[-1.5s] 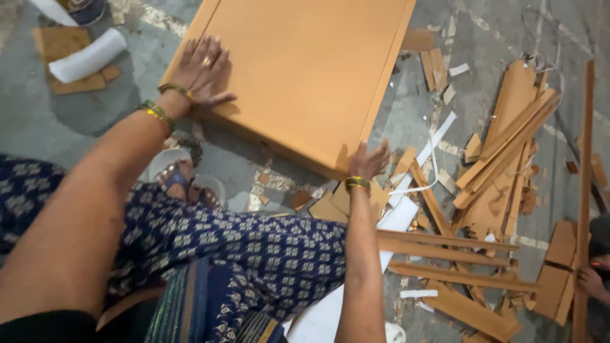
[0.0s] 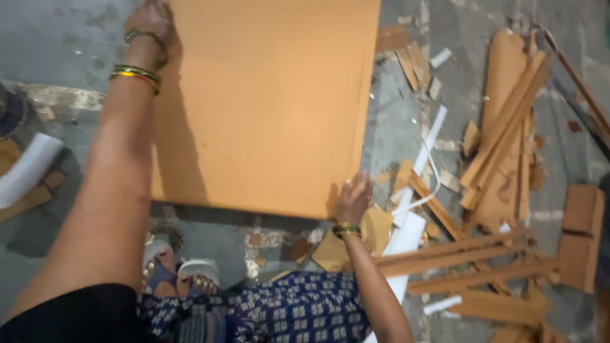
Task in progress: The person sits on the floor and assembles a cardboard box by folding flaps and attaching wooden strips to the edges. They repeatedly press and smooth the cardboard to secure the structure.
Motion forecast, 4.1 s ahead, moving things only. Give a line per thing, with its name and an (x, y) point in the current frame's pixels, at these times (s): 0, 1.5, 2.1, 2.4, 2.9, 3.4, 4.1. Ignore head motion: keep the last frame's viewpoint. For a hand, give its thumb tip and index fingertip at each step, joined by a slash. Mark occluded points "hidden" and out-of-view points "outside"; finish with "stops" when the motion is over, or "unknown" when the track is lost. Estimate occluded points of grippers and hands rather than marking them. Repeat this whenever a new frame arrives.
left hand: (165, 3)/(160, 16) (166, 55)/(154, 27) (179, 85)/(169, 53) (177, 153)/(156, 116) (305, 235)/(306, 189) (300, 214)/(314, 194) (284, 277)/(293, 253)
right hand: (348, 184)/(367, 175) (348, 179)/(365, 173) (353, 182)/(373, 174) (374, 184)/(383, 173) (463, 236)/(442, 210) (449, 210)/(431, 192) (435, 229)/(417, 214)

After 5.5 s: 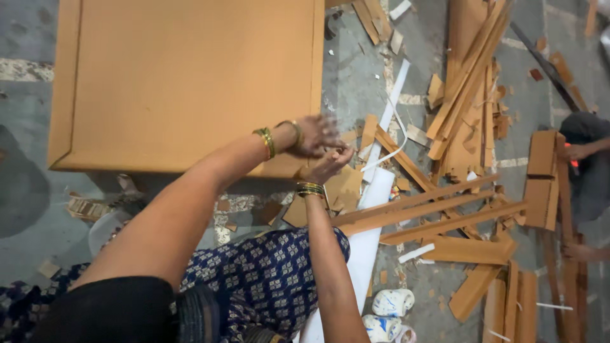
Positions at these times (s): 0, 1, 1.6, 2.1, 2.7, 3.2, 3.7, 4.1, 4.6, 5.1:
left hand: (323, 142)/(336, 127) (332, 79)/(322, 47) (319, 65)/(316, 37) (301, 160)/(310, 127) (334, 62)/(327, 31) unknown
right hand: (335, 156)/(352, 148) (338, 160)/(352, 153) (330, 152)/(347, 145) (325, 148)/(345, 145) (333, 154)/(348, 148) (332, 155)/(348, 149) (327, 148)/(344, 143) (327, 137)/(344, 134) (308, 123)/(336, 115) (277, 148)/(264, 126)

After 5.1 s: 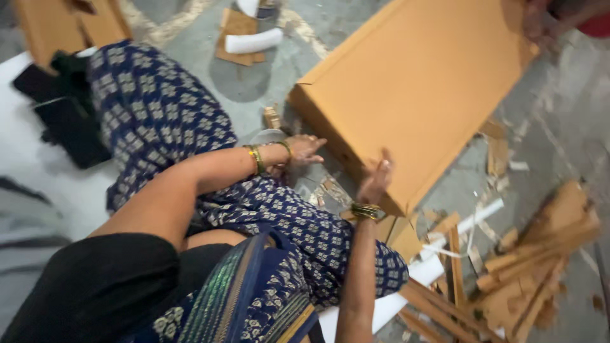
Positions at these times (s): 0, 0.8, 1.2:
left hand: (321, 163)/(323, 139) (310, 145)/(311, 145) (315, 141)/(310, 140)
right hand: (392, 165)/(388, 149) (372, 180)/(360, 165) (370, 173)/(358, 160)

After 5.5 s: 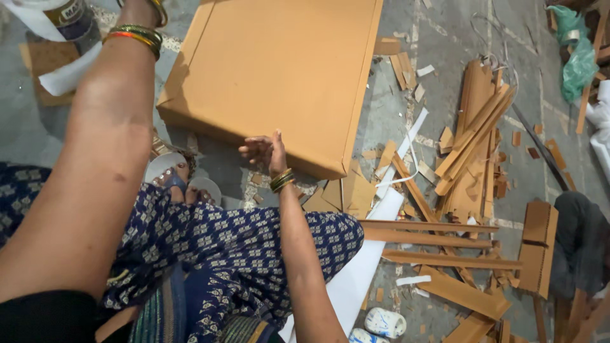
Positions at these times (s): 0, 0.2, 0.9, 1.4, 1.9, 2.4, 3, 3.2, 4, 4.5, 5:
short brown L-shaped cardboard edge strip: hidden hidden (249, 5) (171, 24) (191, 35) (194, 46) (198, 43) (199, 41) (262, 171) (261, 169) (257, 164)
right hand: (281, 131)/(249, 141) (283, 131)/(250, 141) (283, 135)/(250, 144) (288, 142)/(253, 146) (291, 157)/(259, 159) (289, 156)/(261, 159) (283, 156)/(256, 161) (283, 157)/(256, 161) (334, 150)/(319, 123) (327, 152)/(317, 130) (315, 150)/(310, 136)

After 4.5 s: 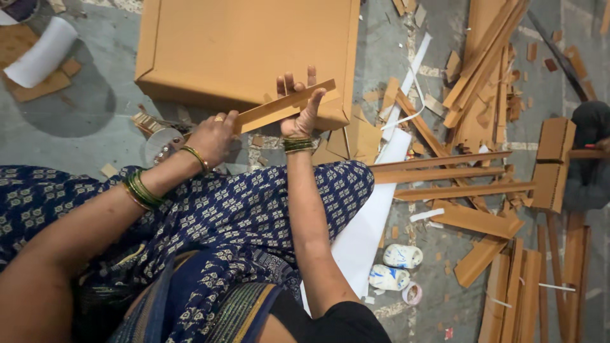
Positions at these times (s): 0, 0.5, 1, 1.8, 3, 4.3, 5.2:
short brown L-shaped cardboard edge strip: (255, 118) (250, 114) (214, 114) (178, 121) hidden (149, 18) outside
left hand: (232, 138)/(232, 111) (242, 128)/(236, 105) (224, 97)/(218, 109) (228, 95)/(223, 114) unknown
right hand: (324, 91)/(312, 67) (310, 91)/(304, 75) (302, 105)/(311, 81) (238, 87)/(251, 58) (284, 82)/(268, 66) (240, 65)/(230, 61) (251, 72)/(240, 47)

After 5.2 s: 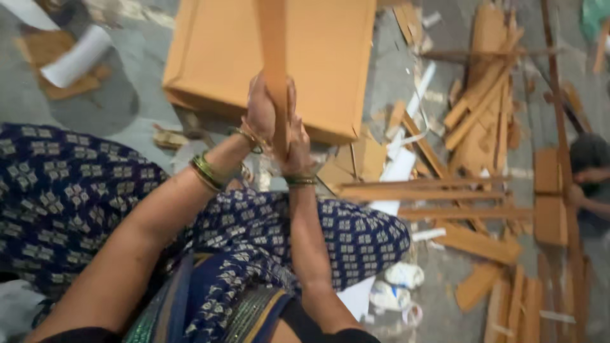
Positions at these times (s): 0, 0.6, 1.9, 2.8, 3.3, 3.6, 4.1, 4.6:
short brown L-shaped cardboard edge strip: (275, 67) (272, 79) (351, 148) (290, 140) (289, 148) (282, 142) (265, 138) (252, 119)
left hand: (268, 76)/(283, 93) (259, 104)/(276, 111) (281, 122)/(275, 136) (271, 118)/(261, 124) (293, 130)/(287, 130) (286, 119)/(277, 124) (300, 127)/(290, 134) (319, 133)/(310, 136)
right hand: (288, 123)/(279, 102) (301, 126)/(283, 117) (358, 128)/(340, 101) (392, 134)/(403, 114) (372, 137)/(393, 122) (357, 138)/(377, 118) (331, 135)/(356, 112) (342, 139)/(354, 109)

